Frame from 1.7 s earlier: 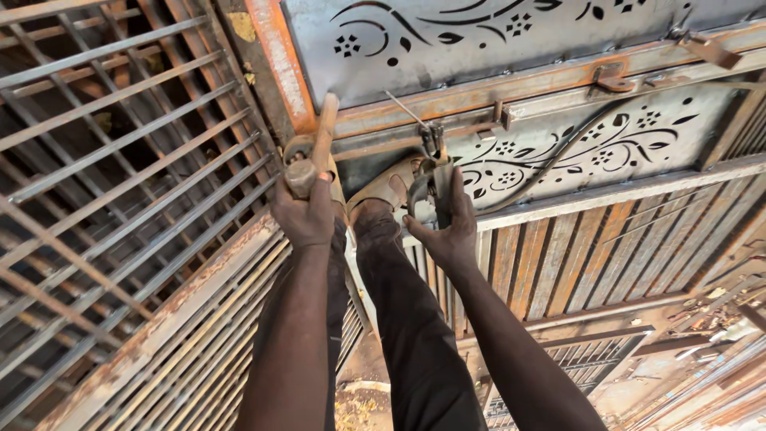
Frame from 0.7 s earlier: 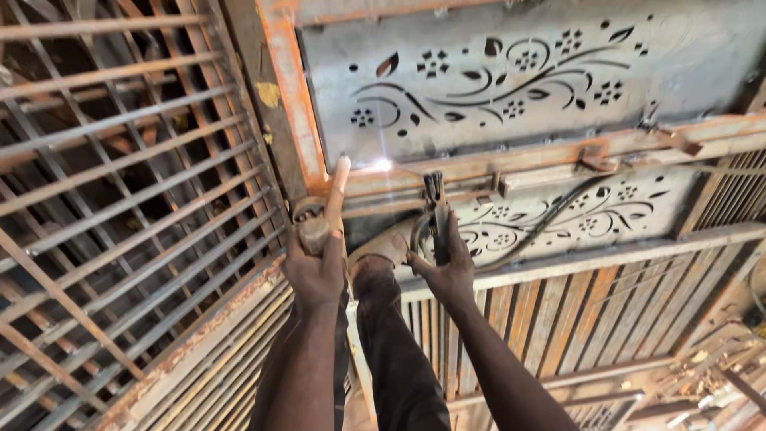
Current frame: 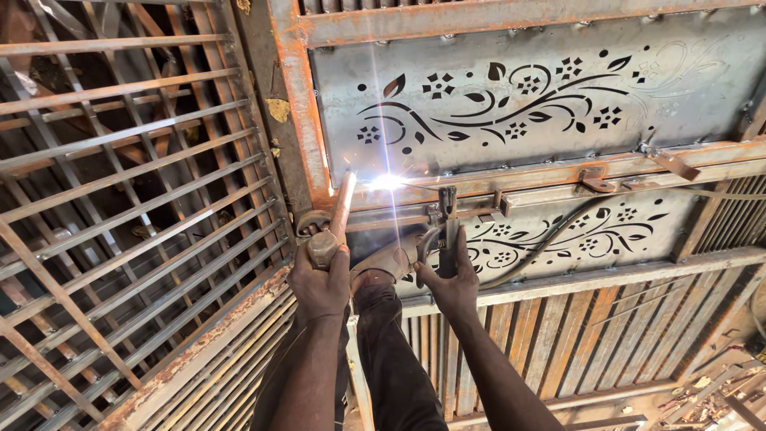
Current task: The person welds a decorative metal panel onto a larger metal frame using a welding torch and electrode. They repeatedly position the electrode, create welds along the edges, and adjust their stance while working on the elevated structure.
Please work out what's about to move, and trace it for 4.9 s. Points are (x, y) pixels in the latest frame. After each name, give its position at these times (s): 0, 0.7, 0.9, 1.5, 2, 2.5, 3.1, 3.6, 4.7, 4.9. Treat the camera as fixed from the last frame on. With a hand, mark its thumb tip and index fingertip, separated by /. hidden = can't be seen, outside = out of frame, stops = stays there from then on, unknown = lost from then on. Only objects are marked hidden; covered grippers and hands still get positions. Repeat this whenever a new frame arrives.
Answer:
welding electrode holder with cable: (449, 232) (452, 228) (452, 227) (451, 223) (453, 223) (453, 224) (419, 206) (386, 188) (378, 174) (377, 171)
left hand: (342, 246)/(322, 240) (346, 247)/(329, 238) (346, 247)/(327, 239) (353, 248)/(333, 237) (355, 247)/(335, 238) (357, 247)/(336, 234) (358, 248)/(334, 233) (357, 250)/(338, 236) (369, 239)/(346, 231) (365, 238)/(345, 231)
right hand: (416, 269)/(464, 228) (419, 262)/(466, 226) (419, 264)/(468, 227) (417, 259)/(467, 223) (418, 255)/(468, 219) (416, 257)/(466, 224) (416, 257)/(468, 216) (392, 249)/(399, 186) (384, 236)/(390, 171) (383, 232)/(389, 169)

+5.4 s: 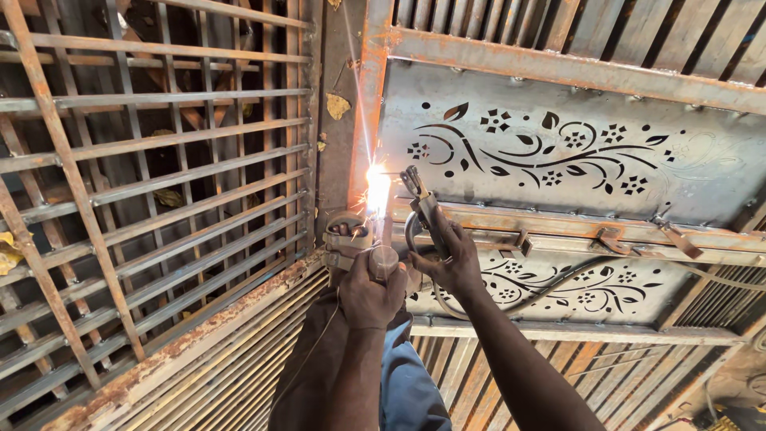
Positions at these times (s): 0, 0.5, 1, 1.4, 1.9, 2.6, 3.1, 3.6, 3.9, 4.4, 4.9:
rusty metal hammer: (383, 237) (383, 235) (381, 232) (381, 233) (380, 230) (379, 237) (372, 229) stops
welding electrode holder with cable: (427, 208) (430, 209) (440, 208) (428, 209) (412, 210) (412, 212) (433, 207) (428, 218) (406, 202) stops
left hand: (401, 263)/(381, 252) (399, 262)/(380, 250) (399, 260)/(377, 247) (399, 261)/(379, 245) (399, 259)/(377, 247) (395, 262)/(375, 246) (389, 259)/(367, 242) (390, 258)/(366, 239) stops
right hand: (412, 259)/(437, 206) (414, 260)/(440, 210) (414, 247)/(452, 206) (406, 257)/(439, 211) (402, 264)/(423, 211) (404, 262)/(422, 210) (407, 259)/(444, 210) (404, 268)/(446, 218) (400, 257)/(418, 197) (402, 255)/(417, 196) (400, 256)/(410, 195)

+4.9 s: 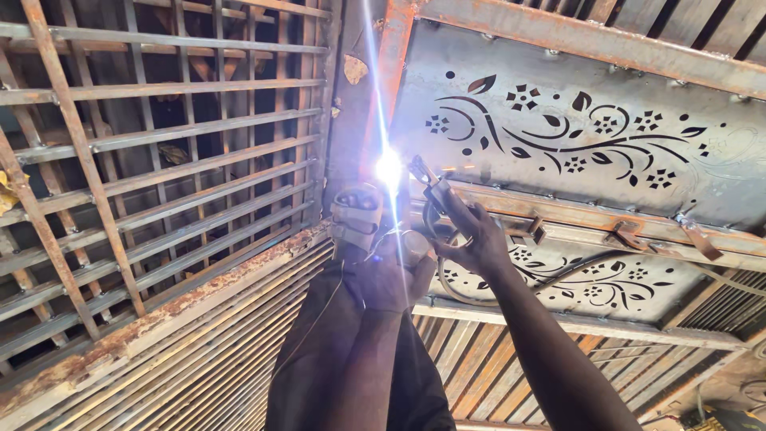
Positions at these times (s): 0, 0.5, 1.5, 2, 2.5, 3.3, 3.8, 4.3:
welding electrode holder with cable: (439, 194) (440, 193) (441, 193) (440, 188) (439, 184) (438, 185) (438, 175) (440, 179)
left hand: (434, 252)/(408, 231) (431, 252)/(403, 224) (433, 252)/(410, 226) (430, 249)/(406, 222) (430, 247)/(403, 219) (435, 248)/(407, 217) (432, 246)/(406, 220) (433, 247)/(399, 213)
right hand: (433, 251)/(448, 189) (433, 249)/(451, 189) (435, 247)/(449, 190) (441, 243)/(454, 187) (435, 242)/(453, 181) (432, 239)/(448, 180) (432, 232)/(451, 169) (433, 236)/(453, 170)

